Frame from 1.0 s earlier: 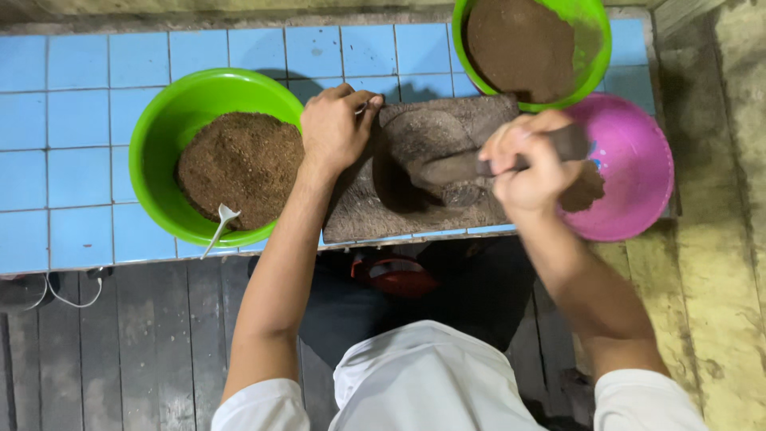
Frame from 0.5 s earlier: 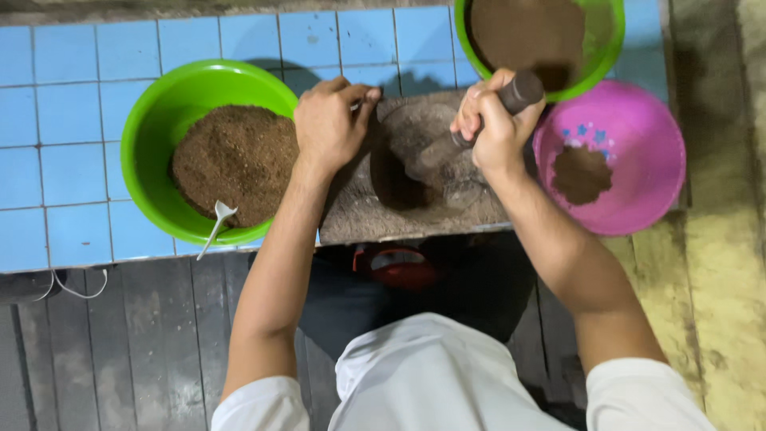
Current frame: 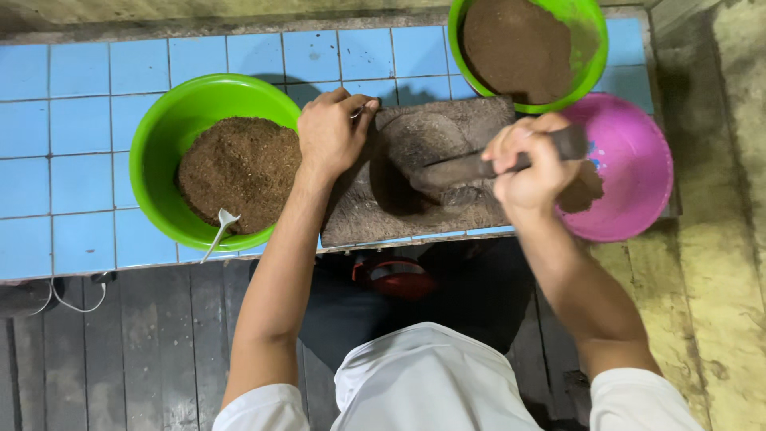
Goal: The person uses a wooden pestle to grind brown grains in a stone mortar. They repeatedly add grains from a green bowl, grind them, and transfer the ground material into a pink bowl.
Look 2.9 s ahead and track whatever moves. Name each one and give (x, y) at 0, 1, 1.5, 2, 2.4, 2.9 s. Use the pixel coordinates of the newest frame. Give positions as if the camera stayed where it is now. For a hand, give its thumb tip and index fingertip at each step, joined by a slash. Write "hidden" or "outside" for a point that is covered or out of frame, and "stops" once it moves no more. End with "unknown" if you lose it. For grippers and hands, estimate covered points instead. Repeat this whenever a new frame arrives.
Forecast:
wooden pestle: (497, 162) (507, 168) (470, 155) (493, 177) (478, 162) (523, 159)
metal spoon: (356, 115) (355, 114) (354, 114) (356, 115) (354, 115) (354, 99)
left hand: (373, 104)/(371, 104) (374, 104)/(371, 104) (375, 103)/(370, 103) (375, 105)/(372, 106) (375, 103)/(371, 102) (344, 103)/(351, 85)
right hand: (523, 135)/(529, 148) (539, 148)/(541, 158) (468, 132)/(474, 145) (515, 155)/(519, 171) (486, 140)/(489, 151) (595, 126)/(586, 142)

